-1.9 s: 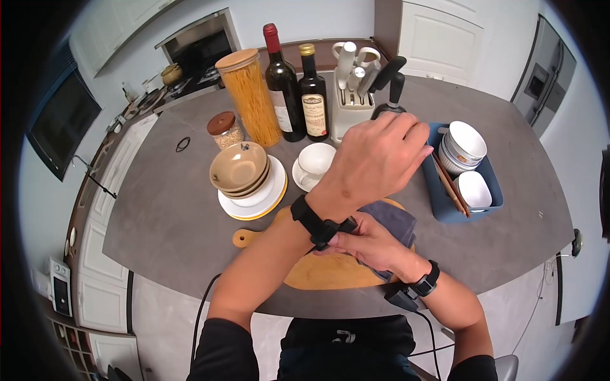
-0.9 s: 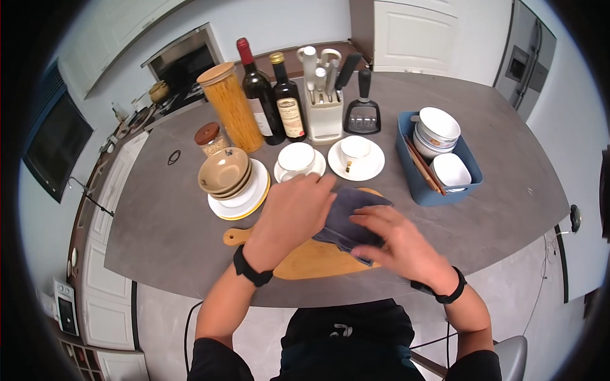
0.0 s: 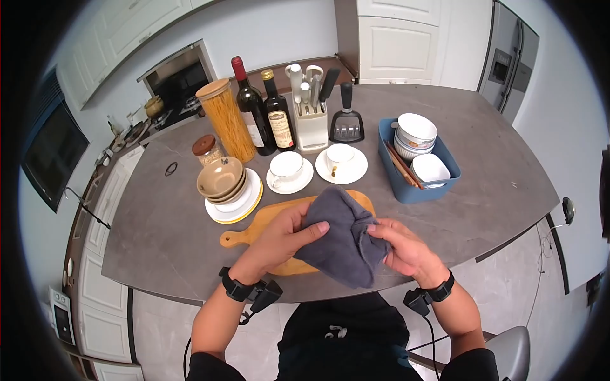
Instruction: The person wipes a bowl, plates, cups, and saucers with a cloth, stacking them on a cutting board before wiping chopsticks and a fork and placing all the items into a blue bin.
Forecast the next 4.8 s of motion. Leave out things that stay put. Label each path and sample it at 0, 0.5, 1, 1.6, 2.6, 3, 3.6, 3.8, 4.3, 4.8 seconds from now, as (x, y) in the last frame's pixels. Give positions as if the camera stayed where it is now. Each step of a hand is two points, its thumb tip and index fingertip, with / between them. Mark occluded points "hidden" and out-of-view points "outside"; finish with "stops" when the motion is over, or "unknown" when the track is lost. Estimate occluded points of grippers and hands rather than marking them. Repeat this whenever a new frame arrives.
dark grey-purple cloth: (341, 238) (366, 241) (372, 234) (406, 204) (320, 253) (345, 237) (355, 226) (353, 232) (318, 241) (346, 241)
white bowl with grey floral pattern: (417, 129) (417, 129) (420, 127) (371, 118) (315, 223) (314, 215) (320, 227) (319, 235) (302, 248) (309, 248)
left hand: (329, 225)/(336, 212) (358, 205)/(359, 200) (418, 136)/(420, 132) (360, 112)/(365, 109) (299, 259)/(301, 245) (305, 257)/(322, 237) (307, 267)/(333, 254) (319, 263)/(294, 203) (324, 280)/(301, 211) (325, 276)/(304, 218)
right hand: (369, 225)/(353, 229) (370, 243)/(355, 236) (379, 232)/(364, 236) (412, 219)/(399, 214) (330, 215)/(308, 218) (357, 212)/(331, 214) (349, 224)/(338, 218) (349, 230)/(337, 223) (318, 257)/(313, 248) (355, 236)/(339, 237)

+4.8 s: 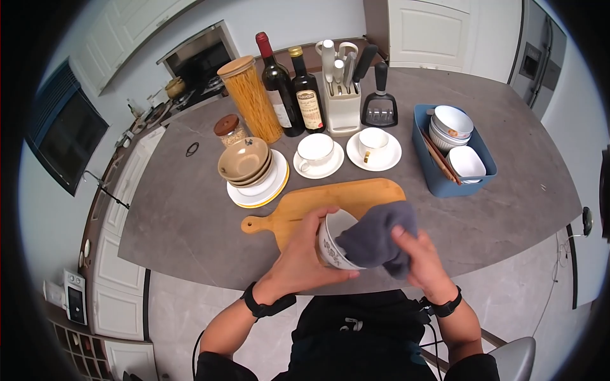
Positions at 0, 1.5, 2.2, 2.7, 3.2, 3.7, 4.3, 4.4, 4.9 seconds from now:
dark grey-purple cloth: (379, 237) (439, 229) (350, 242) (365, 221) (360, 281) (380, 296) (390, 239) (352, 251) (422, 242)
white bowl with grey floral pattern: (337, 240) (349, 212) stops
pale grey bowl with orange pattern: (453, 122) (458, 122) (410, 176) (339, 244) (318, 212) (345, 255) (343, 256) (329, 268) (340, 205)
left hand: (353, 272)/(335, 208) (457, 132)/(456, 131) (340, 254)/(348, 222) (313, 288)/(319, 268) (306, 266)/(325, 251) (330, 296)/(352, 268) (345, 297)/(331, 217) (352, 296)/(338, 217) (348, 241)/(324, 221)
right hand: (389, 232)/(371, 231) (442, 228)/(439, 223) (350, 271)/(359, 220) (373, 208)/(341, 211) (374, 246)/(342, 245) (393, 246)/(357, 241) (372, 263)/(380, 238) (348, 289)/(354, 263) (460, 218)/(429, 210)

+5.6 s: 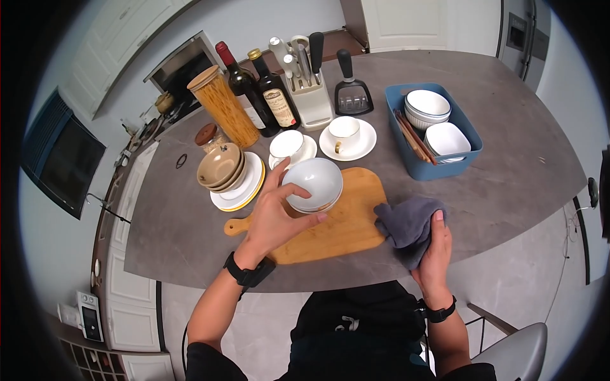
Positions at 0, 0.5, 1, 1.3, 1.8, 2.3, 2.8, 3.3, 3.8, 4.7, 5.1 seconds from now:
dark grey-purple cloth: (410, 229) (408, 229) (412, 218) (417, 215) (409, 223) (282, 202) (302, 270) (327, 283) (286, 247) (392, 222) (386, 230)
white bowl with blue rim: (427, 104) (427, 104) (427, 104) (434, 106) (345, 100) (292, 246) (276, 201) (288, 245) (273, 247) (306, 184) (312, 184)
left hand: (321, 216)/(303, 200) (321, 219)/(309, 190) (428, 114)/(428, 108) (426, 109)/(429, 108) (336, 100)/(337, 88) (277, 282)/(276, 261) (270, 255)/(277, 233) (304, 288)/(251, 215) (305, 289)/(262, 210) (319, 212)/(281, 167) (323, 223)/(305, 153)
right hand: (441, 210)/(415, 205) (437, 212)/(411, 211) (448, 204)/(417, 197) (429, 212)/(417, 196) (417, 227)/(409, 206) (276, 206)/(273, 201) (318, 231)/(292, 229) (314, 248)/(303, 236) (285, 279)/(282, 251) (434, 204)/(396, 196) (430, 207)/(395, 203)

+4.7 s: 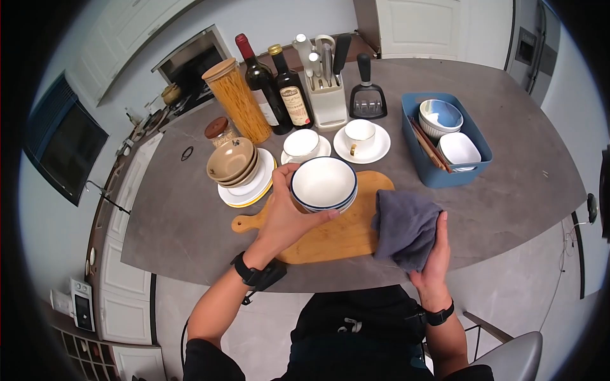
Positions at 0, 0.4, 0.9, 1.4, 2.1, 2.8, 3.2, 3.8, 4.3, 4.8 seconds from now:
dark grey-purple cloth: (405, 227) (400, 233) (404, 224) (402, 226) (302, 239) (319, 293) (342, 282) (427, 250) (422, 244) (425, 238)
bowl with blue and beige painted interior: (441, 114) (441, 114) (441, 114) (443, 108) (394, 145) (290, 221) (291, 239) (404, 193) (323, 174) (322, 179)
left hand: (336, 213)/(299, 165) (339, 224)/(325, 153) (437, 119)/(439, 112) (440, 110)/(438, 106) (300, 278)/(305, 248) (293, 270)/(304, 254) (288, 289)/(308, 274) (394, 239)/(407, 224) (312, 211)/(330, 194) (401, 158)/(395, 145)
right hand: (447, 210)/(410, 201) (443, 213)/(409, 208) (418, 217)/(407, 206) (415, 220)/(402, 209) (302, 273)/(281, 223) (337, 245)/(305, 247) (365, 249)/(336, 240) (465, 233)/(444, 219) (456, 225)/(434, 216) (446, 224)/(431, 216)

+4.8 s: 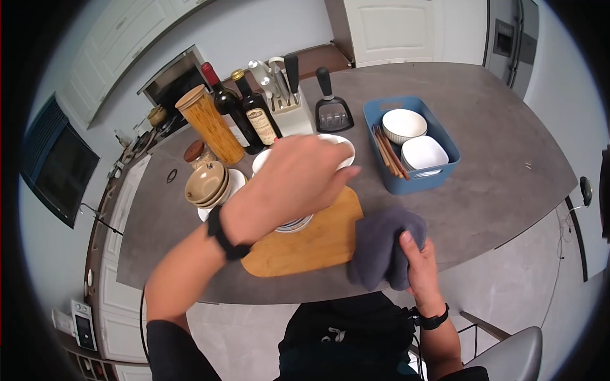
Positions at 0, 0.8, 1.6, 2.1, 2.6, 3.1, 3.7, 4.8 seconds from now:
dark grey-purple cloth: (385, 248) (385, 248) (296, 232) (285, 297) (350, 239) (362, 230) (338, 226) (338, 226)
white ribbed bowl with dark rim: (404, 126) (385, 83) (286, 267) (274, 240) (273, 176) (282, 185) (282, 185) (241, 199)
left hand: (345, 172)/(340, 160) (375, 85)/(369, 83) (262, 311)/(260, 300) (268, 297)/(270, 282) (251, 221)/(266, 204) (265, 229)/(263, 186) (288, 236)/(255, 174) (205, 140)/(208, 118)
right hand: (405, 232)/(392, 224) (398, 234)/(389, 228) (294, 219)/(269, 216) (293, 271)/(270, 260) (348, 242)/(351, 219) (342, 234)/(362, 231) (311, 237)/(326, 190) (240, 233)/(237, 167)

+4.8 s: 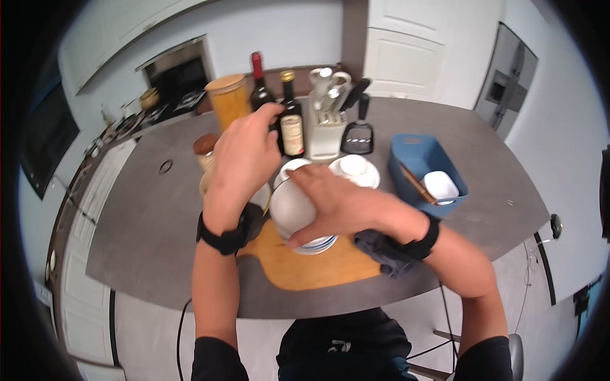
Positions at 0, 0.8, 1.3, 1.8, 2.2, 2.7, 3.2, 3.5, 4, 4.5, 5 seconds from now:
white bowl with blue rim: (315, 245) (315, 245) (315, 245) (315, 245) (315, 245) (315, 245) (315, 245) (315, 245) (306, 229) (394, 147) (422, 152)
bowl with blue and beige painted interior: (314, 238) (314, 238) (314, 238) (314, 238) (309, 218) (420, 138) (413, 147) (408, 149) stops
white ribbed bowl with dark rim: (298, 207) (422, 154) (418, 158) (411, 158) stops
left hand: (274, 134)/(281, 111) (286, 139)/(283, 119) (294, 142)/(289, 119) (275, 163)/(277, 153) (273, 163)/(274, 148) (279, 167)/(276, 145) (287, 170)/(281, 143) (283, 171)/(277, 146) (280, 173)/(274, 148) (280, 169)/(271, 144) (284, 173)/(275, 148)
right hand: (298, 243)/(293, 171) (414, 161)/(424, 138) (413, 170)/(422, 146) (334, 217)/(326, 160) (324, 238)/(307, 175) (418, 156)/(428, 127) (414, 167)/(428, 143) (411, 167)/(426, 137) (312, 251)/(297, 192) (387, 166)/(395, 125) (417, 159)/(430, 136)

